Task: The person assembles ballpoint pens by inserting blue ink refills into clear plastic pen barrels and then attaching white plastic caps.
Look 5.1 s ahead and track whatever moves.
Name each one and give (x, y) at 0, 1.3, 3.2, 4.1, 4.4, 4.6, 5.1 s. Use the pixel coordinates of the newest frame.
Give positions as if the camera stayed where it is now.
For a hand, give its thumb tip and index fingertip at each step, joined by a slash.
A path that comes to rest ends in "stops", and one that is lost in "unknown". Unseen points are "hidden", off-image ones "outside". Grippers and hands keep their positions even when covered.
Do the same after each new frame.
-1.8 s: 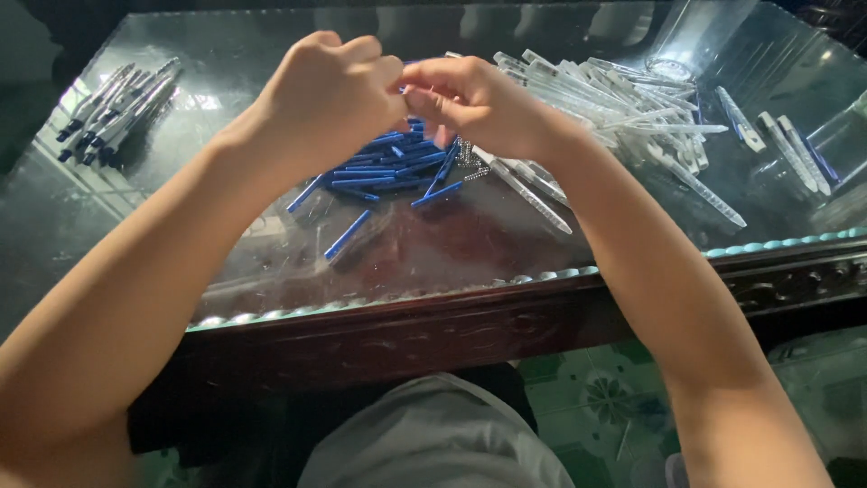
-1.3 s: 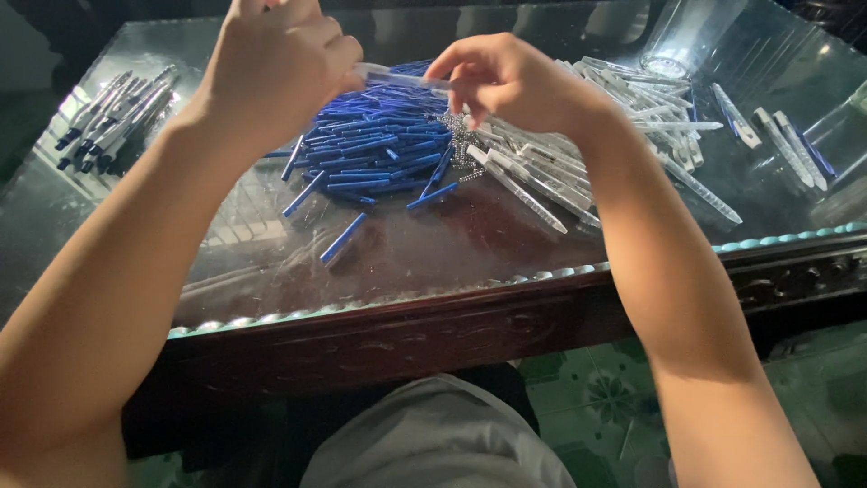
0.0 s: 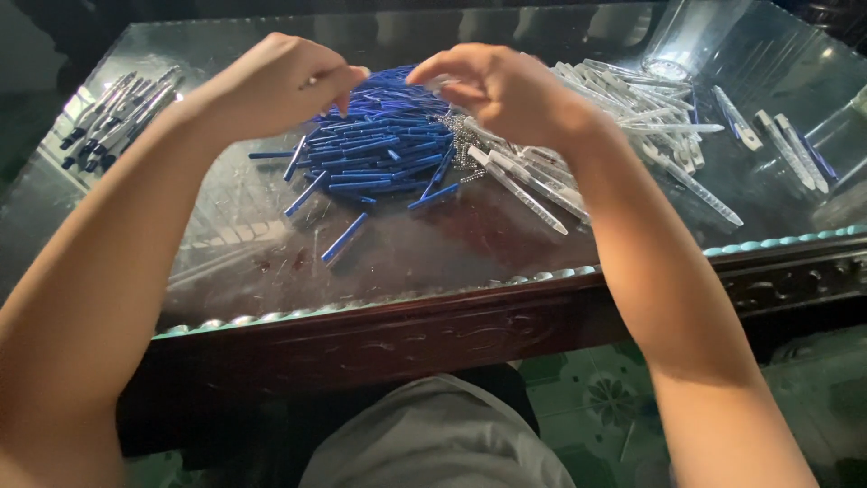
clear pen with white clip: (454, 84) (479, 80) hidden hidden hidden hidden hidden
left hand: (364, 75)/(339, 118) (366, 82)/(357, 88) (201, 125)/(135, 124) (214, 110)/(193, 103) (225, 122)/(188, 111) (220, 122)/(198, 110) (278, 44)/(266, 28)
right hand: (443, 96)/(412, 83) (473, 84)/(438, 83) unknown

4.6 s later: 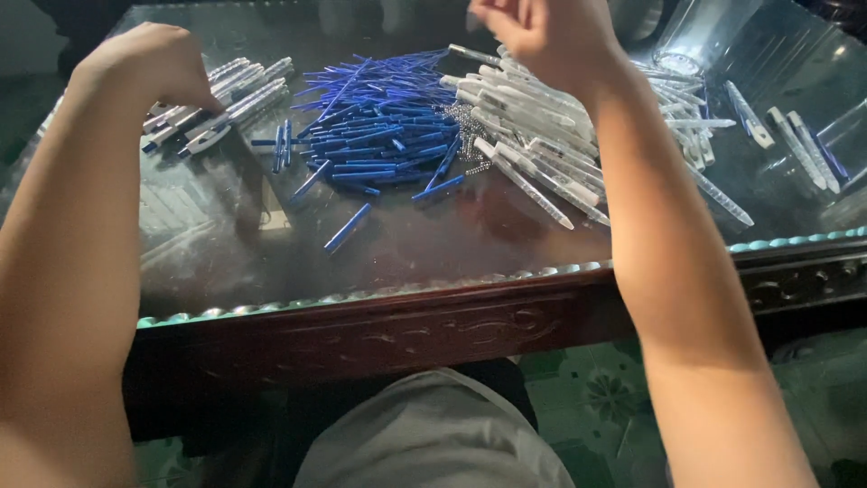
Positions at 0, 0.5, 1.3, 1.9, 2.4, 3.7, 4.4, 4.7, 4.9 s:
clear pen with white clip: hidden (294, 6) (421, 53) (500, 46) (449, 87) (555, 49) hidden hidden hidden
clear pen with white clip: hidden hidden hidden hidden hidden hidden hidden (398, 55) (413, 74)
left hand: (222, 109)/(199, 96) (282, 29)/(270, 13) (388, 51)/(375, 55) (351, 62)/(346, 99) (409, 72)/(398, 70) (276, 91)/(239, 88) (222, 83)/(222, 98) (371, 58)/(363, 54) (419, 90)/(383, 79)

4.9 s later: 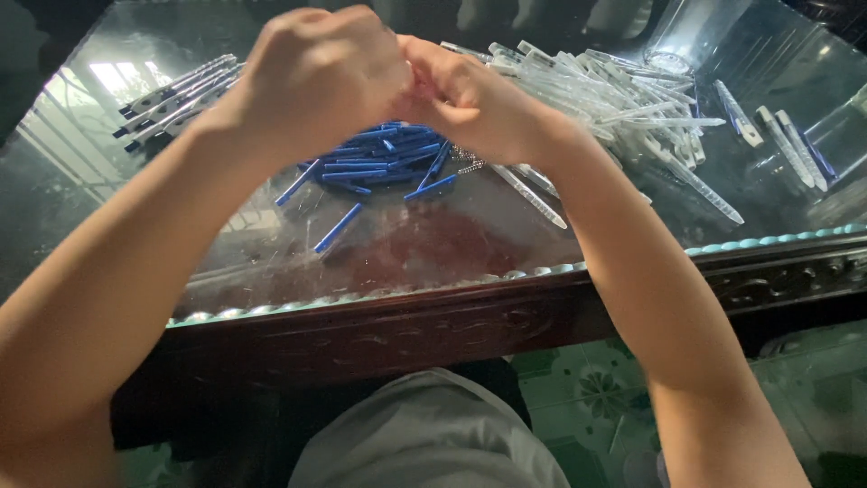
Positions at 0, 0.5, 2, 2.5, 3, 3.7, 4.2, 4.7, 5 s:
clear pen with white clip: (409, 75) (415, 69) (497, 72) (559, 52) hidden hidden hidden hidden hidden
clear pen with white clip: hidden hidden hidden hidden hidden (209, 124) (213, 125) (252, 79) (385, 70)
left hand: (415, 90)/(379, 79) (374, 68)/(361, 59) (314, 46)/(322, 46) (282, 84)/(254, 84) (226, 107)/(201, 102) (215, 102)/(179, 97) (198, 127)/(167, 109) (234, 102)/(214, 84) (385, 73)/(368, 63)
right hand: (396, 101)/(367, 60) (429, 75)/(415, 74) (466, 86)/(454, 87) (480, 86)/(479, 75) (481, 94)/(484, 66) (466, 68)/(469, 46) (465, 67)/(463, 52) (454, 56)/(453, 25) (400, 75)/(386, 39)

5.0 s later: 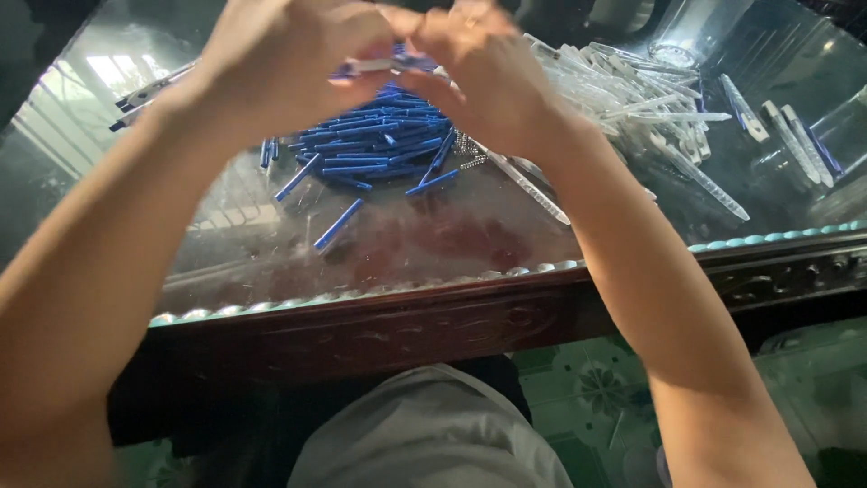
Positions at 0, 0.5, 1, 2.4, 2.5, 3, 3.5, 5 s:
clear pen with white clip: (386, 64) (420, 58) (439, 64) (457, 67) (470, 61) (474, 68) (503, 66) hidden
left hand: (385, 67)/(368, 56) (383, 58)/(352, 53) (394, 74)/(376, 99) (387, 68)/(357, 113) (371, 57)/(336, 102) (396, 102)/(367, 67) (282, 34)/(292, 33) (312, 13)/(317, 24)
right hand: (402, 69)/(387, 32) (416, 62)/(424, 68) (416, 79)/(401, 60) (436, 81)/(401, 73) (451, 72)/(412, 62) (464, 79)/(415, 75) (495, 81)/(461, 70) (419, 53)/outside

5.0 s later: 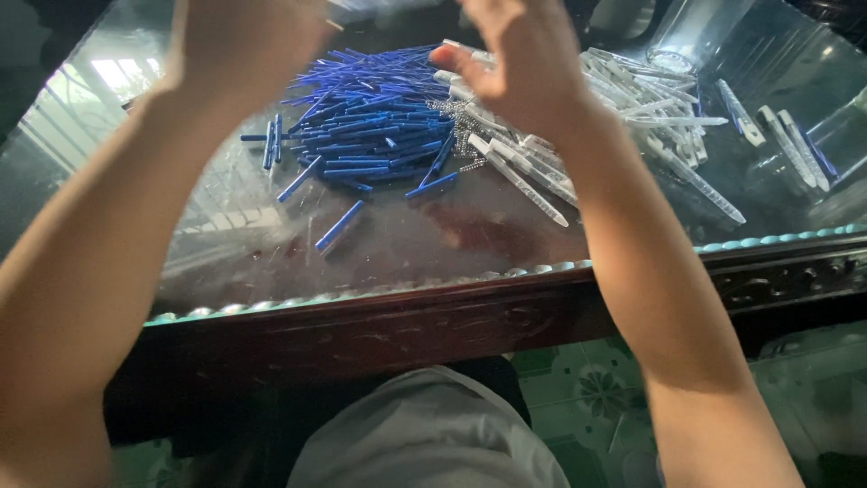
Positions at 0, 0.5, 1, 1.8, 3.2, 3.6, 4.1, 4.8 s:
clear pen with white clip: (355, 8) (428, 52) (411, 58) (468, 54) hidden hidden hidden hidden
left hand: (314, 19)/(319, 30) (372, 39)/(353, 48) (377, 61)/(352, 100) (420, 106)/(394, 124) (190, 103)/(160, 98) (247, 57)/(251, 54) (353, 37)/(345, 48) (385, 46)/(357, 104)
right hand: (420, 59)/outside (429, 55)/(421, 66) (440, 69)/(385, 50) (428, 85)/(399, 82) (483, 75)/(472, 52) (465, 67)/(458, 32) (405, 74)/(389, 56) (420, 66)/(390, 46)

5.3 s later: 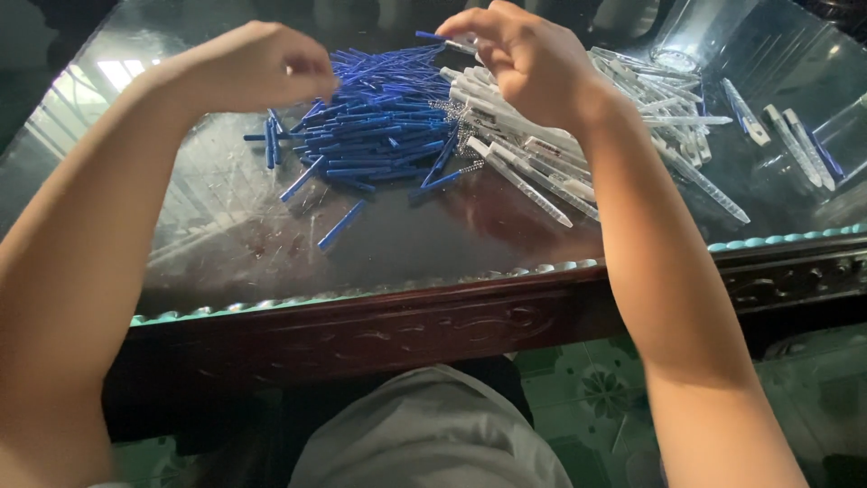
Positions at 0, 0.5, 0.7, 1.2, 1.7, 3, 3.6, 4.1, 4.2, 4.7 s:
clear pen with white clip: (481, 49) (475, 72) (473, 72) (504, 64) (545, 43) hidden hidden hidden hidden hidden
clear pen with white clip: hidden hidden hidden hidden hidden (433, 49) (505, 10) (512, 19) (499, 17) (489, 51)
empty clear pen barrel: (520, 182) (520, 182) (520, 182) (520, 182) (520, 182) (520, 182) (492, 227) hidden hidden hidden
left hand: (336, 85)/(326, 96) (371, 48)/(369, 63) (400, 89)/(383, 63) (276, 42)/(299, 43) (240, 96)/(219, 78) (438, 131)/(400, 36) (475, 240)/(464, 239) (461, 241)/(466, 258) (439, 402)/(435, 406) outside/(438, 434)
right hand: (491, 56)/(442, 33) (444, 84)/(427, 81) (443, 80)/(424, 78) (487, 76)/(461, 69) (503, 56)/(478, 48) (440, 55)/outside (473, 1)/(493, 35) (487, 18)/(524, 44) (473, 34)/(476, 44) (465, 69)/(483, 75)

